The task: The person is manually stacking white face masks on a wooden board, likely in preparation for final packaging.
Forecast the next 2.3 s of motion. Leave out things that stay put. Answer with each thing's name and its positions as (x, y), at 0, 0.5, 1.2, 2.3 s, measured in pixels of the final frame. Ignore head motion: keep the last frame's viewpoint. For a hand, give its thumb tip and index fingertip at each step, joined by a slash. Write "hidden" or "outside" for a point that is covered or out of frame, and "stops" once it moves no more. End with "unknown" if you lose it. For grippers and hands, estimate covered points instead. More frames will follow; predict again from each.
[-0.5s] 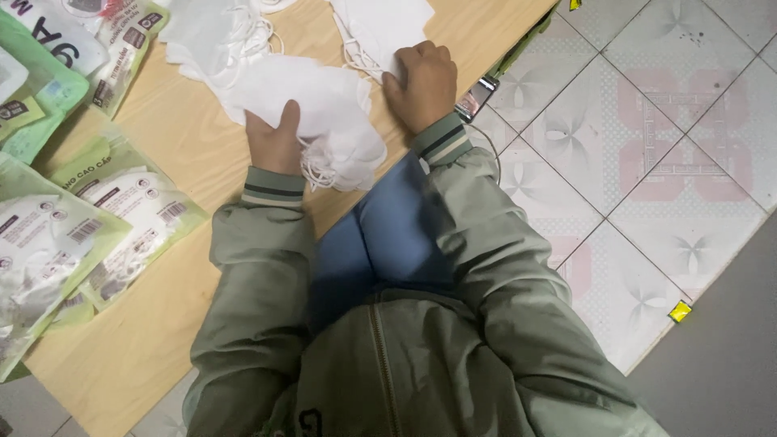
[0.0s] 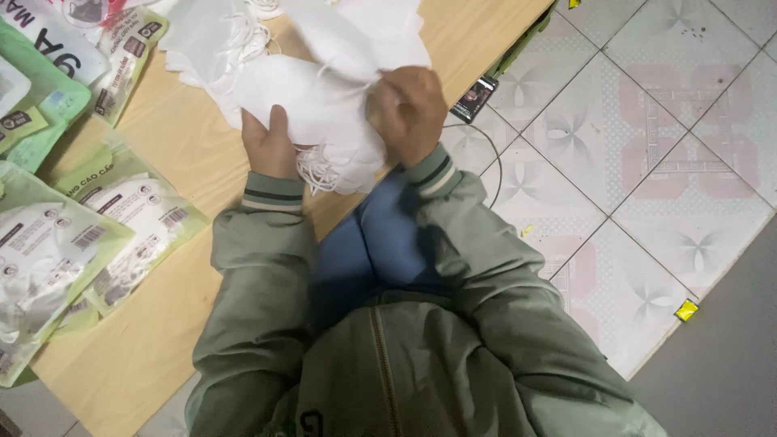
stack of white face masks: (316, 124) (318, 139) stops
white face mask: (333, 41) (294, 98) (302, 104) hidden
white face mask: (386, 27) (386, 27) (365, 34) (302, 106)
left hand: (277, 113)/(264, 88) (271, 101)/(261, 98) (289, 115)/(211, 82) (293, 114)/(273, 96)
right hand: (382, 90)/(383, 75) (367, 105)/(356, 96) (391, 84)/(387, 75) (411, 72)/(405, 55)

